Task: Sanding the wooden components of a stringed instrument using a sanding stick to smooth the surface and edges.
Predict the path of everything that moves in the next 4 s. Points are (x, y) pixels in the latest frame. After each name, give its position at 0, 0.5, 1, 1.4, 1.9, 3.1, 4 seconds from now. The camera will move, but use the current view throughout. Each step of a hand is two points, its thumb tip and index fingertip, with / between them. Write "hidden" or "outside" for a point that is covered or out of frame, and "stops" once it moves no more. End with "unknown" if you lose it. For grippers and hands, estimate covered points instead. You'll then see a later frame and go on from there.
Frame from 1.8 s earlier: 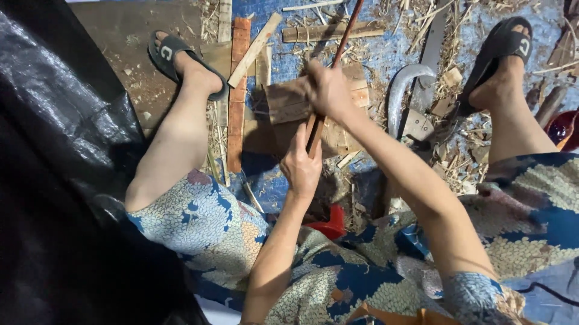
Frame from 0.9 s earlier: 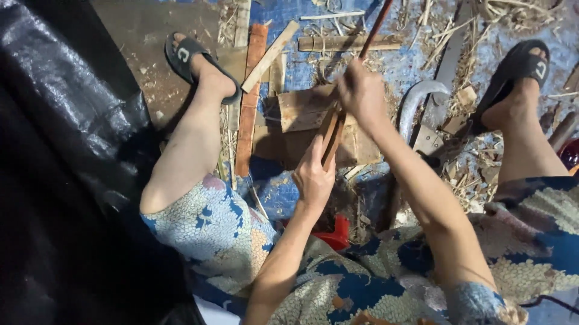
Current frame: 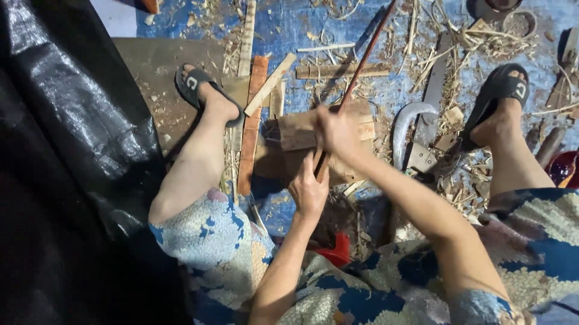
long reddish-brown slotted wooden piece: (353, 86) (350, 83) (355, 86) (360, 85) (356, 79) (356, 81) (355, 102)
small piece of sandpaper: (330, 107) (328, 107) (331, 110) (330, 108) hidden (325, 114) (355, 118)
left hand: (326, 169)/(315, 156) (328, 164)/(316, 151) (328, 165)/(317, 151) (329, 165)/(318, 152) (325, 162)/(317, 152) (330, 161)/(318, 147) (333, 163)/(314, 140)
right hand: (315, 126)/(319, 120) (322, 109)/(331, 107) (323, 109)/(330, 104) (327, 110)/(331, 100) (314, 130)/(317, 120) (320, 113)/(323, 112) (350, 117)/(358, 122)

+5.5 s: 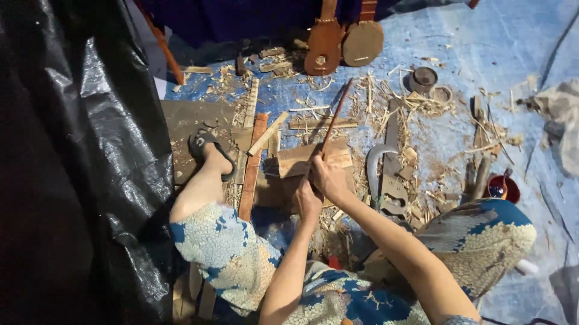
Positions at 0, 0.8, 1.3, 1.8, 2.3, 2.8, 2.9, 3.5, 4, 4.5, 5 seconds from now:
small piece of sandpaper: hidden hidden hidden hidden hidden hidden hidden hidden (313, 147) (311, 145) (310, 159)
left hand: (318, 183)/(313, 176) (316, 187)/(306, 170) (310, 181)/(302, 167) (309, 179)/(302, 164) (308, 180)/(300, 165) (310, 181)/(301, 164) (312, 181)/(301, 165) (312, 183)/(303, 169) (315, 185)/(305, 170) stops
right hand: (315, 170)/(316, 157) (320, 165)/(320, 150) (312, 152)/(313, 143) (314, 143)/(319, 137) (306, 144)/(311, 141) (306, 148)/(311, 148) (313, 147)/(318, 143) (306, 150)/(310, 148) (313, 149)/(317, 148) (309, 146)/(313, 145) (305, 158)/(311, 156)

